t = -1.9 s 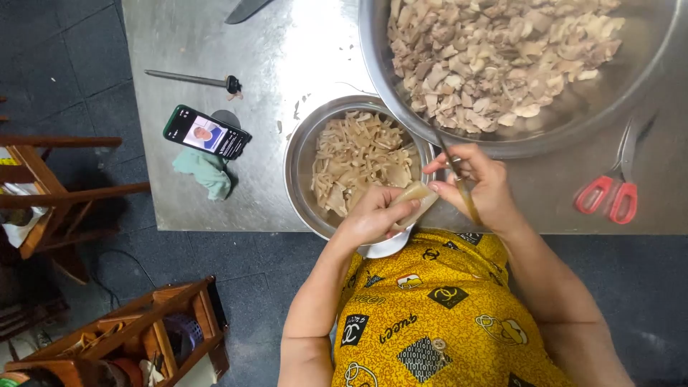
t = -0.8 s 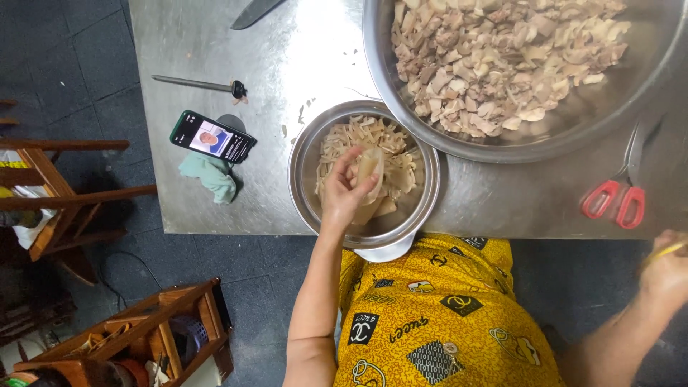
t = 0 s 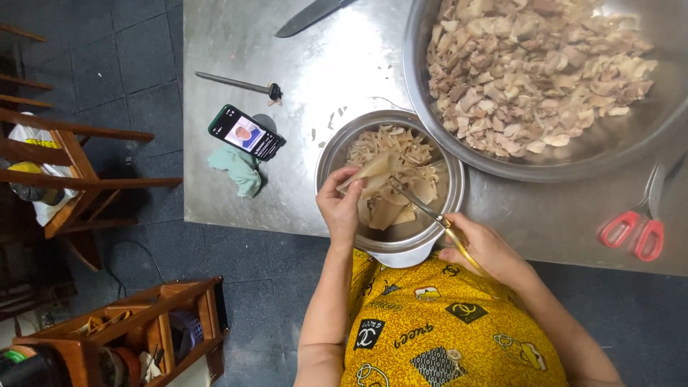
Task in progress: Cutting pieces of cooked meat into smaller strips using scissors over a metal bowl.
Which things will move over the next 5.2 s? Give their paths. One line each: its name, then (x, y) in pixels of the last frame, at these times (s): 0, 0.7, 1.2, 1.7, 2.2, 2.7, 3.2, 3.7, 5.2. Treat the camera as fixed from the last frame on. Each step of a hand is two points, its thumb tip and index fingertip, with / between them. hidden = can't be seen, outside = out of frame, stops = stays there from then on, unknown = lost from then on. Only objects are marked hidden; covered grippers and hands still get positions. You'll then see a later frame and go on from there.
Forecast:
gold-handled scissors: (442, 220) (438, 219) (430, 220) (428, 221) (424, 219) (436, 209) (424, 210) stops
large pale sheet of cooked meat: (373, 173) (389, 187) (385, 196) (383, 196) (378, 193) (367, 177) (374, 177) (381, 196) (371, 191)
left hand: (367, 178)/(357, 168) (374, 181)/(371, 177) (357, 178)/(372, 189) (355, 177)/(369, 191) (369, 183)/(380, 197) (371, 187)/(344, 165) (373, 179)/(358, 170) (387, 191)/(374, 178) (378, 176)/(370, 177)
right hand: (437, 256)/(440, 222) (431, 250)/(434, 222) (421, 249)/(428, 224) (419, 249)/(426, 230) (418, 243)/(426, 229) (422, 248)/(435, 212) (411, 243)/(430, 209) (414, 240)/(428, 211) (410, 249)/(428, 205)

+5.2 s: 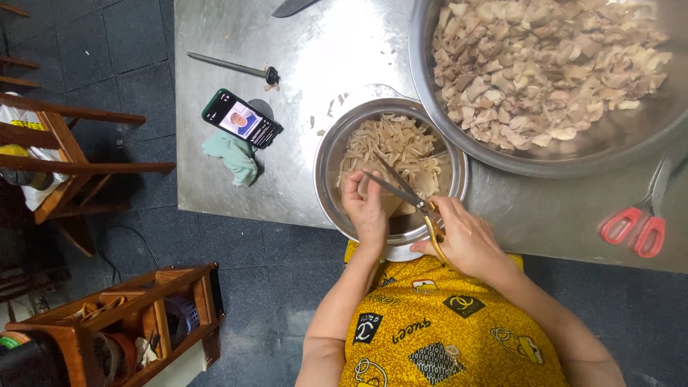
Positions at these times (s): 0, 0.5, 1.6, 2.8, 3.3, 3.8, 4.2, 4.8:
large pale sheet of cooked meat: (372, 185) (371, 185) (395, 193) (388, 187) (383, 189) (382, 183) stops
left hand: (379, 169)/(371, 170) (375, 168)/(365, 171) (398, 184)/(396, 176) (391, 181)/(387, 174) (389, 179)/(380, 167) (391, 196)/(367, 158) (394, 189)/(371, 163) (386, 178)/(367, 157)
right hand: (410, 244)/(430, 200) (406, 240)/(428, 200) (420, 229)/(432, 209) (422, 237)/(433, 221) (415, 245)/(436, 202) (419, 241)/(434, 215) (421, 239)/(433, 222) (416, 246)/(437, 204)

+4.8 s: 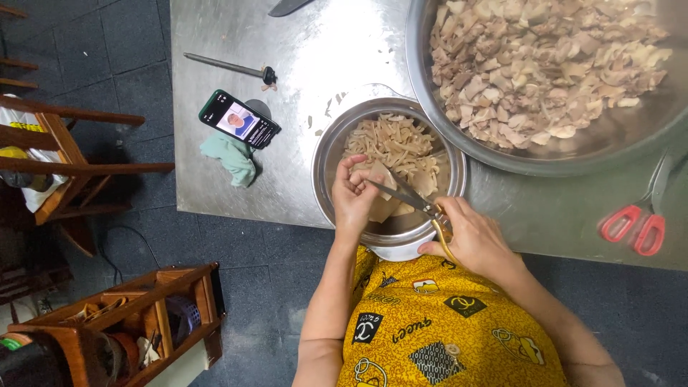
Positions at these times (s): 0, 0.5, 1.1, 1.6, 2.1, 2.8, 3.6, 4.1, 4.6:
large pale sheet of cooked meat: (378, 180) (379, 186) (381, 184) (384, 184) (390, 188) (389, 189) stops
left hand: (384, 177)/(365, 156) (386, 184)/(365, 161) (385, 180)/(366, 157) (379, 174)/(375, 164) (382, 178)/(381, 171) (386, 178)/(385, 171) (387, 183)/(387, 182) stops
right hand: (415, 245)/(436, 203) (419, 236)/(431, 215) (421, 236)/(433, 217) (416, 240)/(437, 199) (415, 234)/(436, 197) (418, 230)/(439, 199) (421, 225)/(445, 191) (420, 227)/(440, 198) (421, 224)/(440, 199)

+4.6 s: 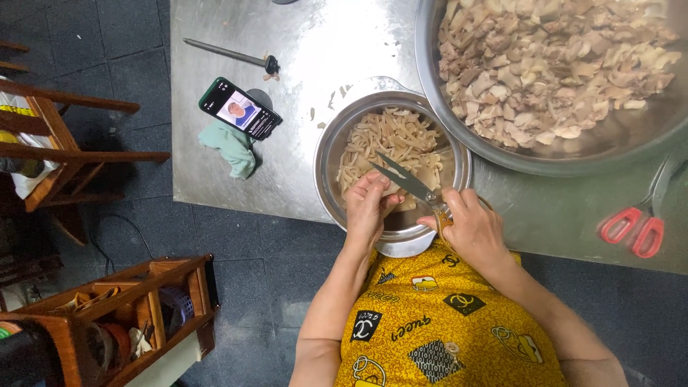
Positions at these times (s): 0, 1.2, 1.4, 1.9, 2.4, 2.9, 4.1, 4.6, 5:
gold-handled scissors: (431, 198) (422, 175) (401, 144) (392, 110) (410, 175) (423, 188) (433, 196) stops
large pale sheet of cooked meat: (389, 188) (369, 178) (366, 175) (356, 166) (347, 157) (385, 180) (388, 180) (391, 182) (387, 177)
left hand: (387, 180)/(390, 178) (370, 178)/(365, 159) (364, 182)/(358, 147) (318, 142)/(308, 108) (349, 140)/(345, 131) (384, 168)/(381, 158) (390, 173)/(389, 163) (392, 172)/(391, 167) (381, 168)/(381, 160)
right hand: (424, 221)/(443, 197) (436, 198)/(437, 176) (423, 171)/(419, 142) (414, 140)/(405, 100) (395, 218)/(412, 171) (410, 228)/(424, 186) (416, 235)/(437, 191) (418, 228)/(432, 202) (418, 229)/(433, 209)

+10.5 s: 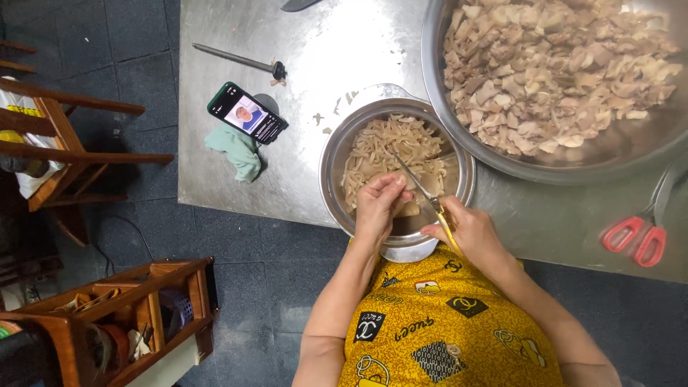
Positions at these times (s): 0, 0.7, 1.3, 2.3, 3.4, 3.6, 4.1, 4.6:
gold-handled scissors: (435, 203) (435, 208) (435, 208) (461, 189) (479, 229) (470, 227) (454, 222) (450, 215)
large pale sheet of cooked meat: (405, 185) (392, 184) (389, 182) hidden hidden hidden hidden hidden
left hand: (400, 178)/(399, 176) (387, 172)/(386, 167) (390, 174)/(390, 172) (392, 190)/(382, 157) (400, 187)/(392, 161) (391, 182)/(380, 158) (387, 180)/(392, 168) (393, 180)/(398, 188)
right hand: (423, 230)/(437, 210) (424, 240)/(437, 207) (423, 238)/(438, 209) (444, 218)/(444, 200) (467, 260)/(478, 223) (462, 262)/(470, 222) (448, 260)/(459, 218) (435, 249)/(458, 207)

